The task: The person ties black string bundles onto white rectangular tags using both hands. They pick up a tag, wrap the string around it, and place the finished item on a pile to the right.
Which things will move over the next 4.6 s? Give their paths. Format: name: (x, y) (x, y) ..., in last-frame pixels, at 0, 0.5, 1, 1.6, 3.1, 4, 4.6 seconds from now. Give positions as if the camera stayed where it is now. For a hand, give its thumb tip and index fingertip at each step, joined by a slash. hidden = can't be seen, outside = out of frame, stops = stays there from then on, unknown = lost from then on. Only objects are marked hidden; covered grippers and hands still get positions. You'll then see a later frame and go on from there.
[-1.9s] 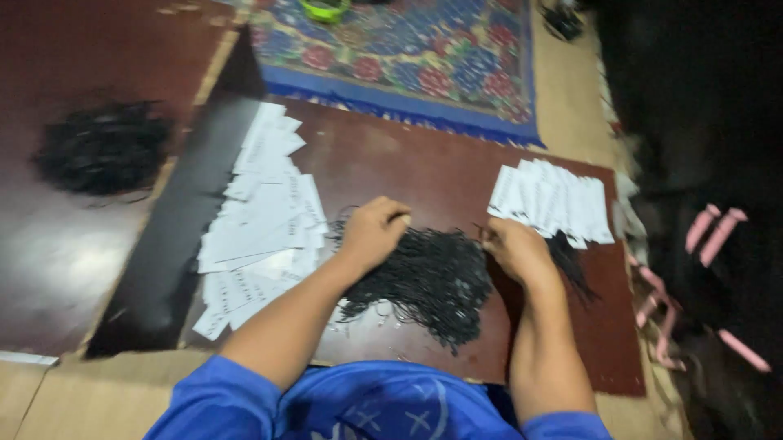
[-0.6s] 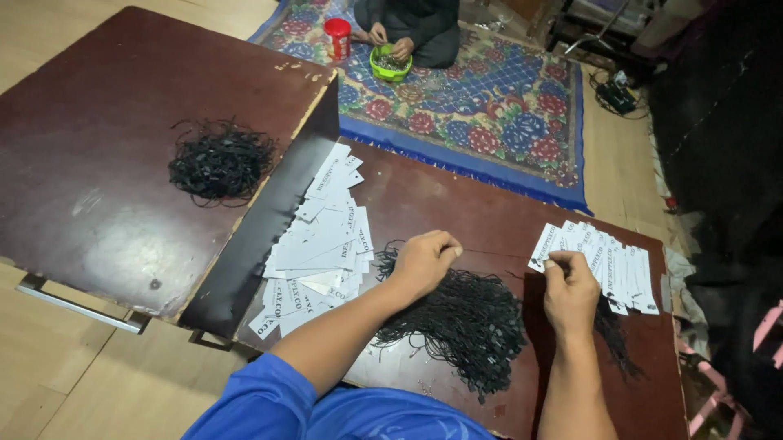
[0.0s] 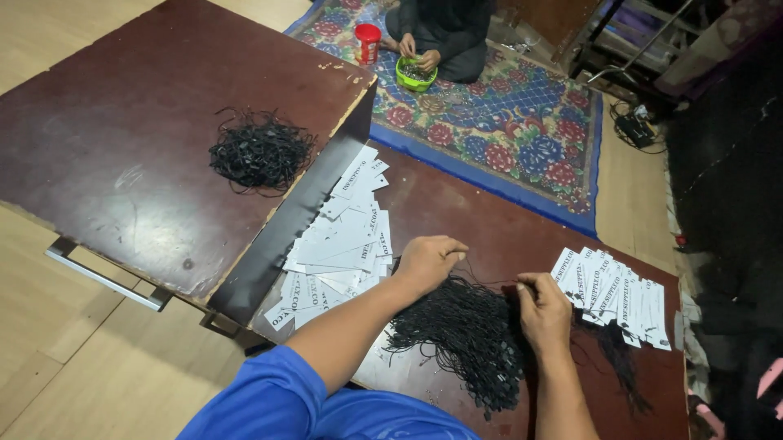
left hand: (462, 251)/(465, 249) (475, 278)/(483, 264) (480, 292)/(490, 279) (476, 286)/(480, 284) (483, 286)/(479, 291) (457, 247)/(449, 246) (380, 205)/(354, 187)
right hand: (521, 286)/(519, 279) (489, 292)/(490, 277) (481, 296)/(485, 298) (486, 290)/(488, 292) (486, 290)/(486, 290) (492, 284)/(493, 285) (491, 286)/(492, 287)

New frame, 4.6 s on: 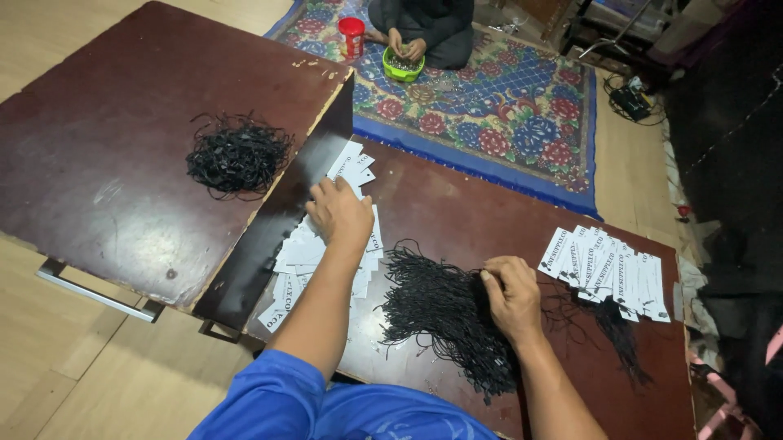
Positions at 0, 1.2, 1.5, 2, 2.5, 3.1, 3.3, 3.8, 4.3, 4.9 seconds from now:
white rectangular printed tag: hidden (350, 182) (351, 177) (417, 191) (470, 258) (467, 258) (472, 256) (465, 258) (456, 262) (462, 272)
left hand: (366, 199)/(339, 183) (349, 195)/(337, 191) (344, 189)/(340, 192) (395, 205)/(399, 205) (451, 243)/(462, 236) (446, 242)/(452, 231) (460, 249)/(469, 233) (466, 242)/(468, 230) (465, 240)/(474, 236) (475, 255)/(484, 249)

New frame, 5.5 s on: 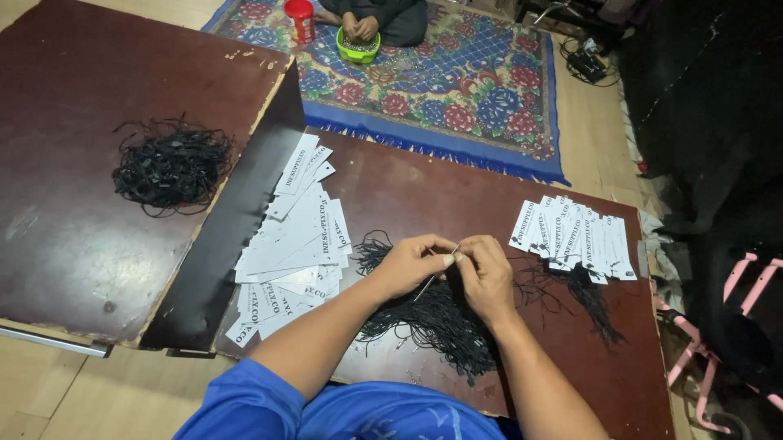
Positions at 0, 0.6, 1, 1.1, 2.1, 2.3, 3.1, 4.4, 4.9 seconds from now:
white rectangular printed tag: (434, 274) (428, 279) (426, 283) (426, 283) (434, 289) (435, 290) (432, 289) (447, 241) (453, 232)
left hand: (450, 260)/(455, 246) (444, 253)/(451, 254) (444, 257)/(443, 258) (443, 254)/(442, 257) (442, 257)/(442, 260) (441, 256)/(441, 260) (434, 249)/(437, 253) (436, 255)/(434, 249) (436, 249)/(430, 249)
right hand: (457, 252)/(458, 257) (451, 256)/(453, 261) (448, 260)/(451, 263) (446, 260)/(450, 262) (447, 260)/(449, 263) (447, 261)/(448, 263) (444, 264)/(444, 257) (471, 251)/(473, 242) (471, 249)/(471, 239)

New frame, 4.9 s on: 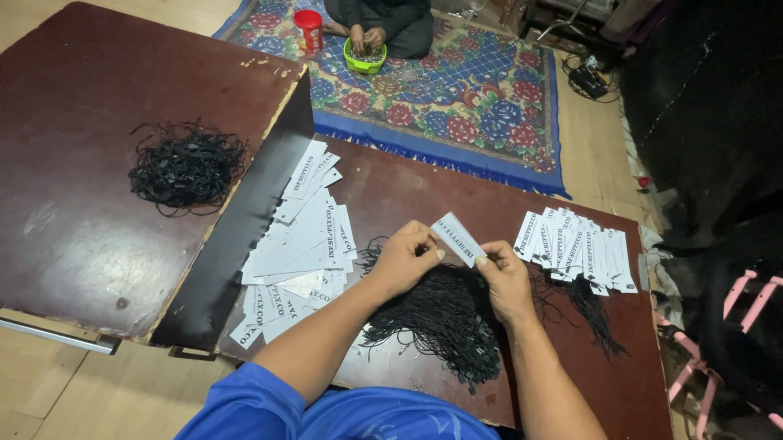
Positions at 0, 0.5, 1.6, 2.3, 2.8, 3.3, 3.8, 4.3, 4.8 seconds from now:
white rectangular printed tag: (459, 240) (463, 236) (480, 227) (497, 222) (533, 217) (540, 214) (618, 249) (616, 247) (619, 256)
thin black tag string: (461, 259) (461, 262) (468, 256) (477, 263) (509, 257) (538, 261) hidden hidden hidden
left hand: (442, 255)/(435, 256) (440, 253)/(445, 252) (442, 251)/(442, 257) (446, 256)/(442, 259) (460, 297)/(460, 295) (469, 308)/(474, 306) (450, 266)/(457, 264) (434, 247)/(442, 244) (432, 254)/(437, 248)
right hand: (476, 257)/(476, 247) (471, 260)/(476, 245) (482, 251)/(485, 250) (495, 247)/(498, 249) (525, 243)/(527, 243) (539, 245)/(543, 243) (593, 267)/(599, 262) (614, 272)/(614, 267) (545, 259)/(535, 246)

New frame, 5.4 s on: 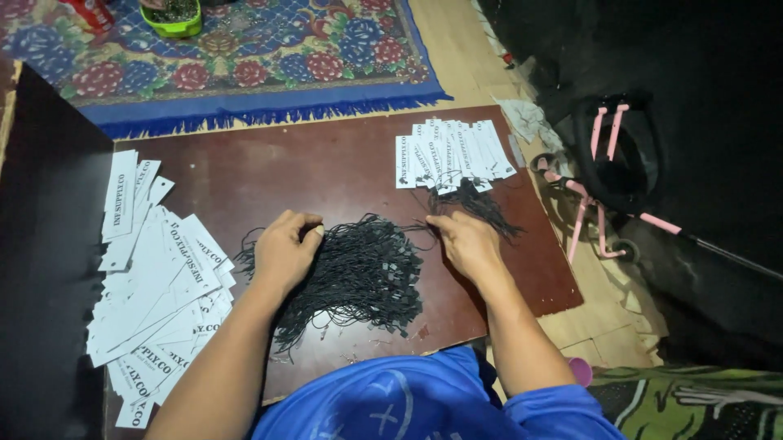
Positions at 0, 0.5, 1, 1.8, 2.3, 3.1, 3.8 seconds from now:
thin black tag string: (420, 224) (422, 231) (424, 229) (370, 212) (369, 220) (352, 223) (343, 230)
left hand: (321, 232)/(321, 223) (323, 232)/(322, 224) (321, 232)/(321, 225) (301, 220)/(307, 211) (339, 248)/(339, 233) (341, 240)/(336, 237) (339, 239)/(334, 241)
right hand: (447, 231)/(431, 226) (438, 241)/(429, 236) (437, 238)/(431, 230) (379, 216)/(372, 209) (377, 221)/(376, 217) (362, 219)/(357, 216) (350, 233)/(349, 229)

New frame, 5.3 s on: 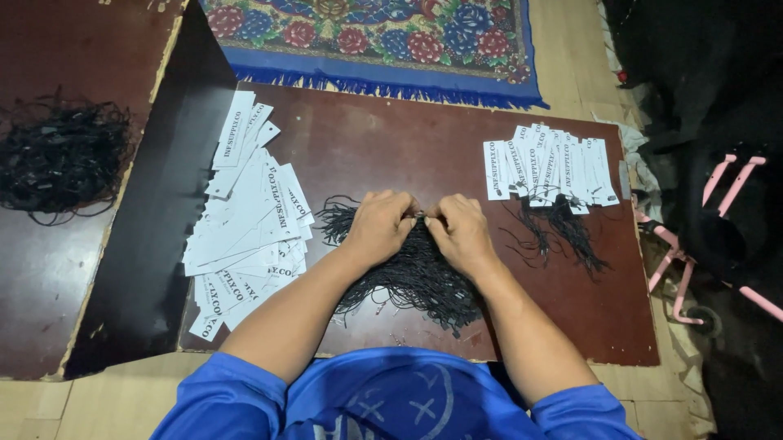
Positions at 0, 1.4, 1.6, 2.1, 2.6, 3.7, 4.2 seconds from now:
thin black tag string: (420, 215) (424, 214) (424, 214) (431, 209) (432, 206) (420, 190) (416, 186)
left hand: (413, 222)/(412, 216) (413, 220)/(414, 218) (414, 221)/(414, 218) (412, 220)/(410, 218) (414, 213)/(409, 211) (380, 179)/(371, 185) (366, 174)/(372, 168)
right hand: (430, 220)/(435, 221) (432, 215)/(428, 212) (432, 215)/(426, 212) (446, 207)/(443, 201) (451, 203)/(449, 202) (464, 197)/(461, 194) (463, 195)/(461, 191)

